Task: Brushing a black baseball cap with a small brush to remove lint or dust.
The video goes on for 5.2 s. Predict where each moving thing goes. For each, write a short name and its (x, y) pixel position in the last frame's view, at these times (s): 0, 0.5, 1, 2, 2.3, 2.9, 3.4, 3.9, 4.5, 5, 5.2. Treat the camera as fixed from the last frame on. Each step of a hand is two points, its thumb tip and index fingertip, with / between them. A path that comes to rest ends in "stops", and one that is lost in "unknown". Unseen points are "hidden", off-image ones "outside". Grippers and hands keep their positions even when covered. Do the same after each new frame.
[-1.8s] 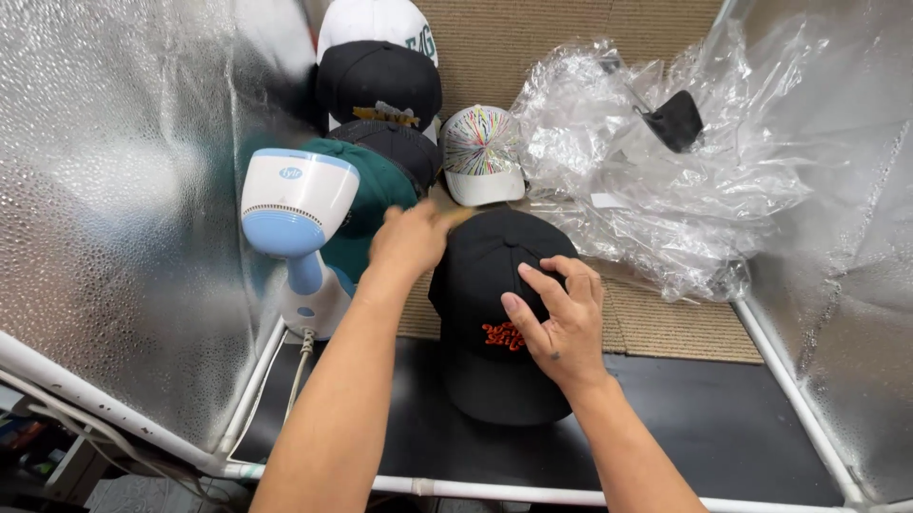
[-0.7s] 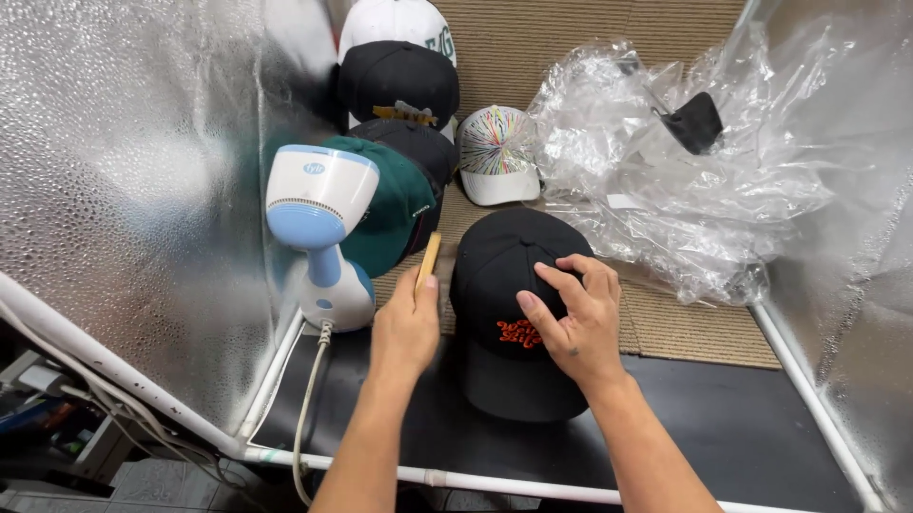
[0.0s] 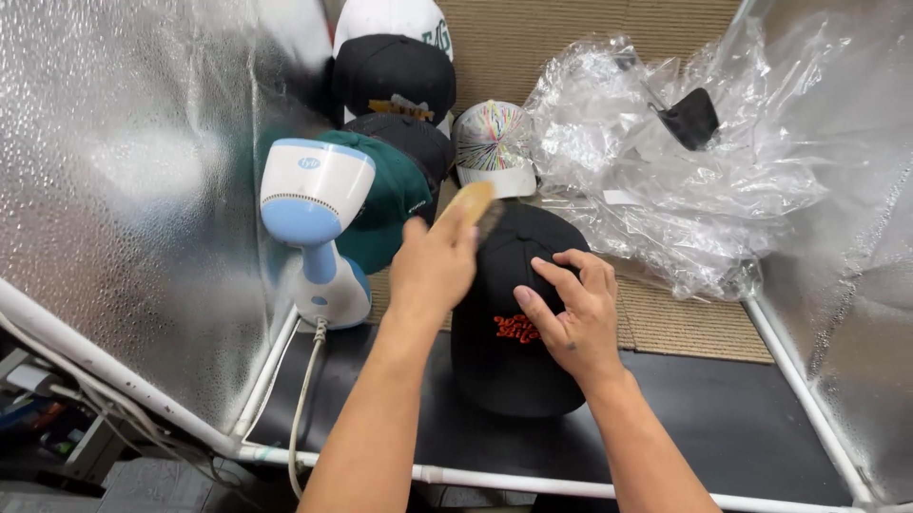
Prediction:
small wooden bristle brush: (468, 212) (453, 216) (439, 247) (435, 231) (475, 207) (439, 276) (446, 234) (446, 232) (438, 277) (472, 204) (436, 271)
left hand: (471, 228)/(462, 211) (457, 230)/(443, 213) (442, 254)/(430, 244) (439, 252)/(420, 233) (481, 225)/(465, 211) (440, 280)/(430, 282) (454, 261)/(435, 242) (451, 253)/(432, 234) (440, 283)/(432, 284) (463, 231)/(452, 211) (435, 275)/(427, 286)
right hand: (520, 291)/(537, 264) (520, 291)/(537, 264) (520, 291)/(538, 264) (527, 308)/(563, 257) (526, 310)/(556, 262) (542, 299)/(562, 260) (563, 230)/(562, 210) stops

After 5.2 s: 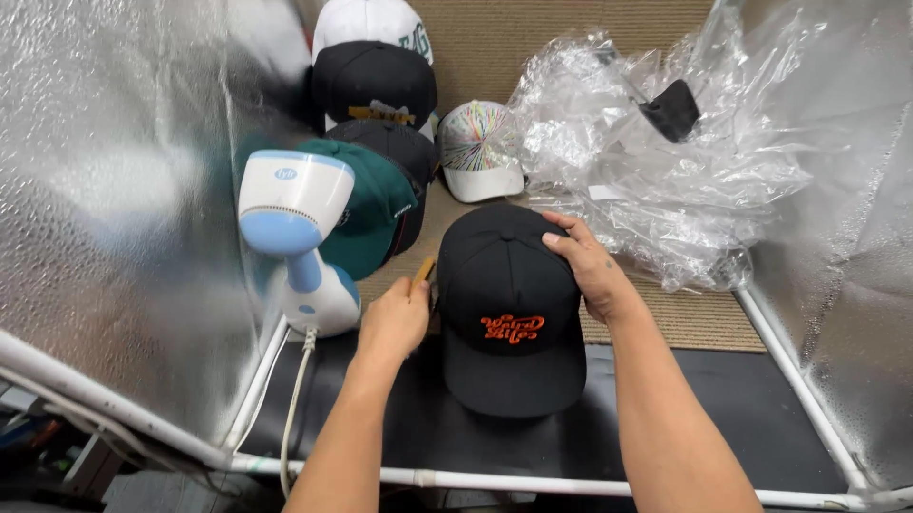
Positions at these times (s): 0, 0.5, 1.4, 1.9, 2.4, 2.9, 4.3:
small wooden bristle brush: (424, 276) (463, 209) (511, 232) (454, 222) (428, 250) (517, 233) (562, 209)
left hand: (422, 282)/(416, 292) (477, 235)/(462, 215) (513, 264)/(505, 230) (453, 248)/(438, 228) (418, 254)/(415, 256) (512, 248)/(472, 182) (457, 234)/(460, 212)
right hand: (545, 233)/(543, 213) (549, 236)/(547, 215) (555, 237)/(546, 225) (551, 237)/(545, 217) (552, 235)/(549, 213) (533, 252)/(545, 225) (572, 220)/(569, 211)

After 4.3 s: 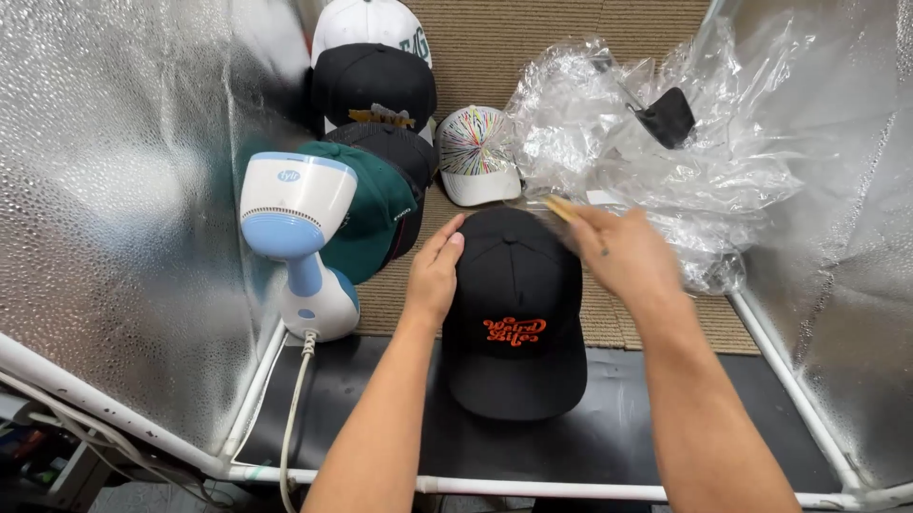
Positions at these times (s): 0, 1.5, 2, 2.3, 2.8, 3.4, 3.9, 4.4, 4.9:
small wooden bristle brush: (565, 214) (594, 259) (598, 276) (552, 263) (606, 283) (509, 369) (529, 376) (624, 355) (601, 308)
right hand: (575, 225)/(571, 216) (598, 270)/(596, 253) (607, 289)/(609, 264) (572, 298)/(572, 260) (619, 294)/(631, 273) (530, 390)/(521, 374) (546, 416)/(545, 388) (641, 398)/(643, 355) (605, 353)/(618, 318)

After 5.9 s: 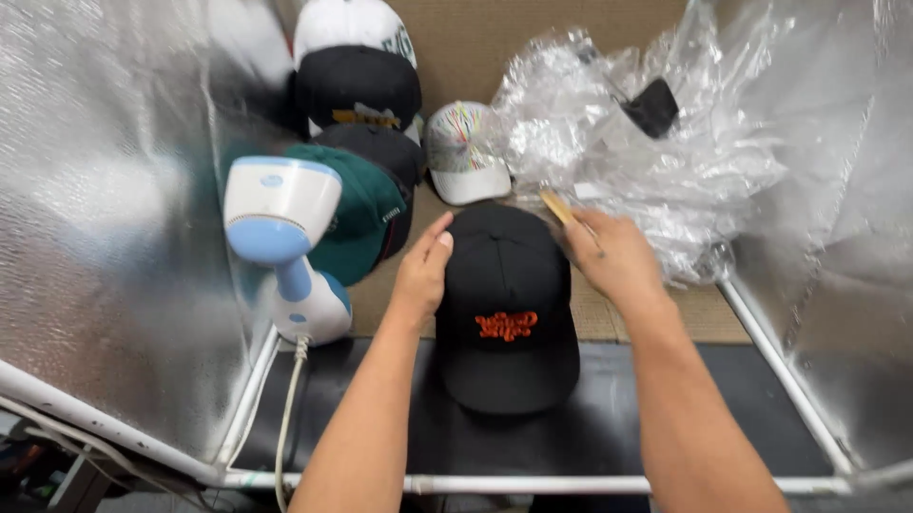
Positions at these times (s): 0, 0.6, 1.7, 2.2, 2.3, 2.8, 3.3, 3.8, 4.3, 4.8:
small wooden bristle brush: (562, 215) (553, 219) (509, 232) (574, 222) (572, 234) (527, 214) (537, 207) (470, 189) (487, 188) (502, 210)
left hand: (445, 235)/(448, 212) (444, 236)/(448, 213) (443, 236)/(448, 214) (442, 237)/(447, 215) (444, 238)/(449, 214) (445, 236)/(450, 214) (485, 222)/(454, 171) (459, 198)/(452, 187) (483, 194)/(480, 189) (492, 231)/(488, 211)
right hand: (568, 218)/(569, 218) (567, 217)/(572, 221) (526, 253)/(529, 227) (587, 227)/(583, 221) (592, 241)/(587, 232) (539, 209)/(540, 203) (547, 215)/(557, 197) (521, 263)/(547, 235) (523, 272)/(547, 241) (523, 265)/(546, 238)

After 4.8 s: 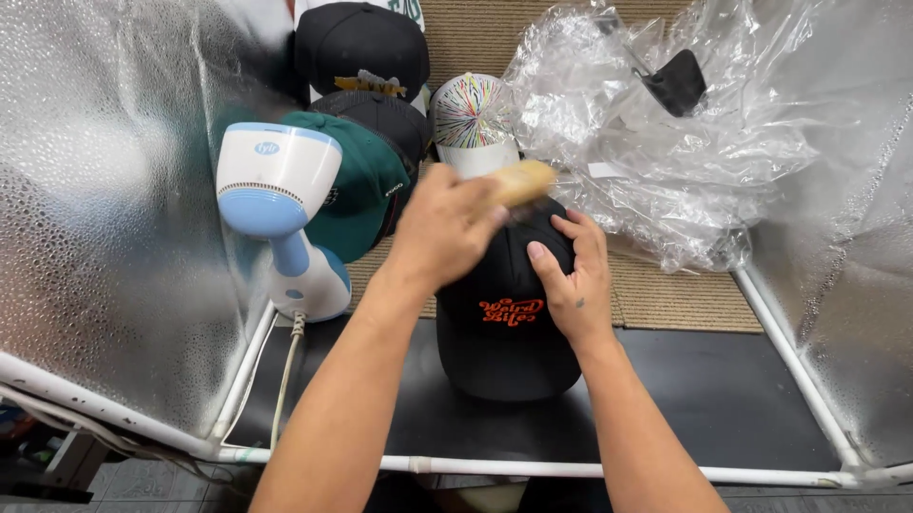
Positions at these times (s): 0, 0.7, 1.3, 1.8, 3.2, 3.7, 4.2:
small wooden bristle brush: (511, 187) (420, 235) (448, 207) (527, 235) (464, 286) (514, 356) (517, 383)
left hand: (500, 209)/(496, 187) (424, 258)/(406, 233) (445, 231)/(429, 198) (519, 278)/(520, 235) (462, 334)/(422, 283) (472, 370)/(490, 332) (472, 403)/(503, 352)
right hand: (532, 246)/(556, 219) (534, 246)/(555, 221) (538, 241)/(554, 220) (561, 198)/(571, 204) (526, 188)/(512, 187) stops

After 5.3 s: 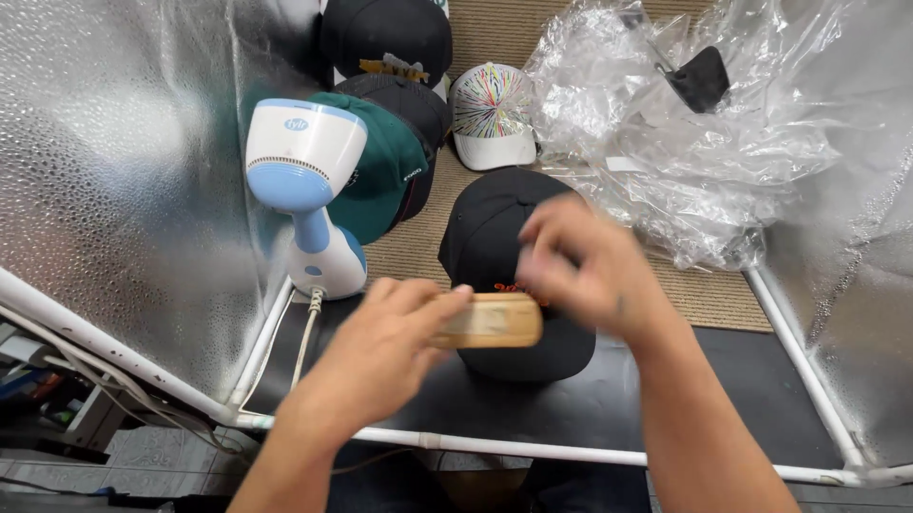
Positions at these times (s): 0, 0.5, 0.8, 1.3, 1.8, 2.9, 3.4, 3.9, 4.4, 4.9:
small wooden bristle brush: (486, 321) (450, 354) (541, 349) (559, 336) (551, 322) (622, 228) (604, 313) (593, 212) (579, 219) (540, 175)
left hand: (436, 354)/(467, 293) (507, 188)/(506, 177) (508, 197)/(512, 180) (508, 196)/(510, 179) (509, 195)/(511, 180) (511, 191)/(510, 177) (508, 194)/(512, 178) (509, 190)/(508, 174) (510, 189)/(509, 173) (513, 189)/(487, 170)
right hand: (525, 266)/(542, 270) (462, 383)/(478, 368) (564, 387)/(565, 372) (583, 370)/(578, 348) (568, 346)/(570, 331) (626, 230)/(636, 224) (613, 349)/(617, 327) (603, 224)/(611, 209) (599, 224)/(603, 209) (559, 174)/(553, 173)

